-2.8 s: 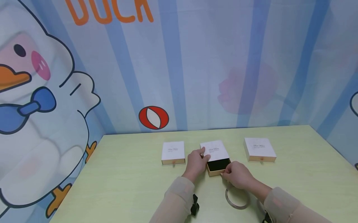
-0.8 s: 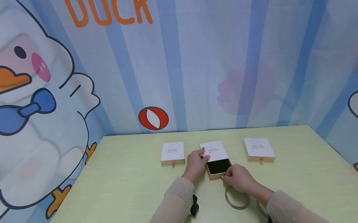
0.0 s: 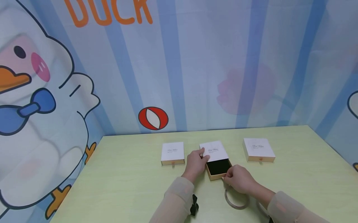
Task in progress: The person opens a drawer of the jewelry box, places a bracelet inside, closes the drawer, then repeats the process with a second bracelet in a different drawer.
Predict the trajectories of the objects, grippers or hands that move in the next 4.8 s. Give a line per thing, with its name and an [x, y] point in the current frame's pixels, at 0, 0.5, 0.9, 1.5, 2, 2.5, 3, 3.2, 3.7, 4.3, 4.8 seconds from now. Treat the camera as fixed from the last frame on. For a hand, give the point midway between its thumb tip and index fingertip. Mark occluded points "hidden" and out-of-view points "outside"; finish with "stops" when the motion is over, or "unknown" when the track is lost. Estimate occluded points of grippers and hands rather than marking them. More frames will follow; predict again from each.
right hand: [221, 176] [222, 177] [222, 177] [223, 178] [223, 178] [223, 179] [223, 179] [223, 179] [222, 180] [224, 183] [227, 184]

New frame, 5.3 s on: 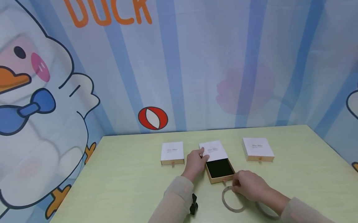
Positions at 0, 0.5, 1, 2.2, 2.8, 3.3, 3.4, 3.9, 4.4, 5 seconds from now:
pale translucent bangle bracelet: [234, 199] [232, 197] [232, 197] [231, 194] [231, 191] [231, 189] [231, 188] [231, 185] [230, 184] [229, 182]
right hand: [228, 183] [228, 181] [229, 182] [229, 179] [229, 178] [228, 176] [228, 176] [228, 174] stops

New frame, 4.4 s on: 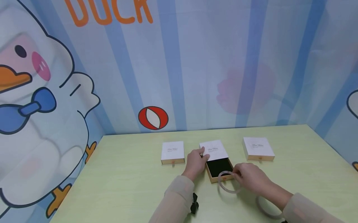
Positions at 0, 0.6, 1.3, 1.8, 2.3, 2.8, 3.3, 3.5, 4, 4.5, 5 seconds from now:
pale translucent bangle bracelet: [230, 182] [229, 181] [229, 178] [228, 177] [227, 174] [226, 173] [225, 171] [225, 170] [223, 169] stops
right hand: [228, 171] [229, 170] [229, 168] [229, 168] [229, 167] [228, 165] [228, 164] [228, 163] [227, 161] [227, 159] [226, 158]

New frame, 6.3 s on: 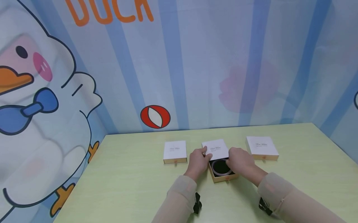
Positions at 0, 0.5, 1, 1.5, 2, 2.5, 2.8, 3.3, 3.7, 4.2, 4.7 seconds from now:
right hand: [226, 158] [225, 157] [225, 159] [224, 159] [218, 156] [221, 162] stops

